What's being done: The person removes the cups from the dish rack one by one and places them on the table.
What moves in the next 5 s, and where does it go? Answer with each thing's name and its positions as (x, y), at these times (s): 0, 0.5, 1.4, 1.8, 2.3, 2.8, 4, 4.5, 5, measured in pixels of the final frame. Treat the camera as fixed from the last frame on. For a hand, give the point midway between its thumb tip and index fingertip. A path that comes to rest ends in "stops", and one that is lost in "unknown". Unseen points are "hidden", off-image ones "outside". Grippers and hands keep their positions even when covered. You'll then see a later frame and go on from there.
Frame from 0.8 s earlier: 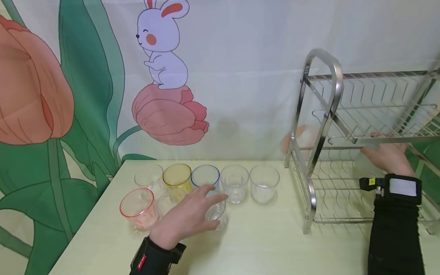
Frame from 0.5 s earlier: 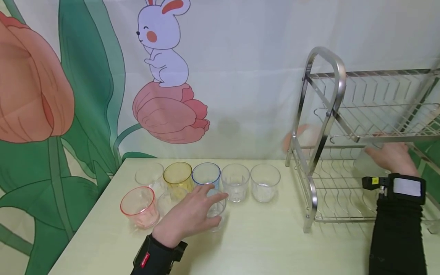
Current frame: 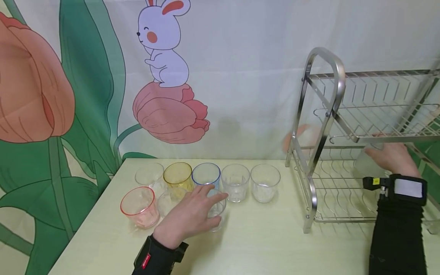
frosted glass cup: (369, 163) (372, 162) (371, 156) (368, 157) (367, 165) (363, 171) (313, 174) (305, 170) (300, 166)
left hand: (219, 198) (222, 199) (228, 195) (232, 192) (237, 187) (242, 181) (265, 174) (275, 171) (278, 165)
right hand: (353, 147) (358, 154) (364, 134) (362, 136) (361, 147) (354, 149) (314, 154) (305, 153) (301, 151)

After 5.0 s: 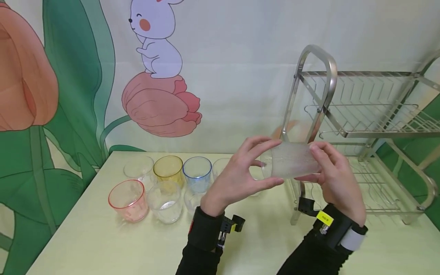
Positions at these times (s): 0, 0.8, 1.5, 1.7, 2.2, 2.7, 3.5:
frosted glass cup: (290, 160) (289, 162) (284, 169) (275, 172) (259, 184) (245, 192) hidden
left hand: (269, 160) (270, 161) (268, 167) (266, 168) (254, 178) (244, 186) unknown
right hand: (292, 146) (290, 147) (297, 150) (298, 151) (304, 151) (310, 150) unknown

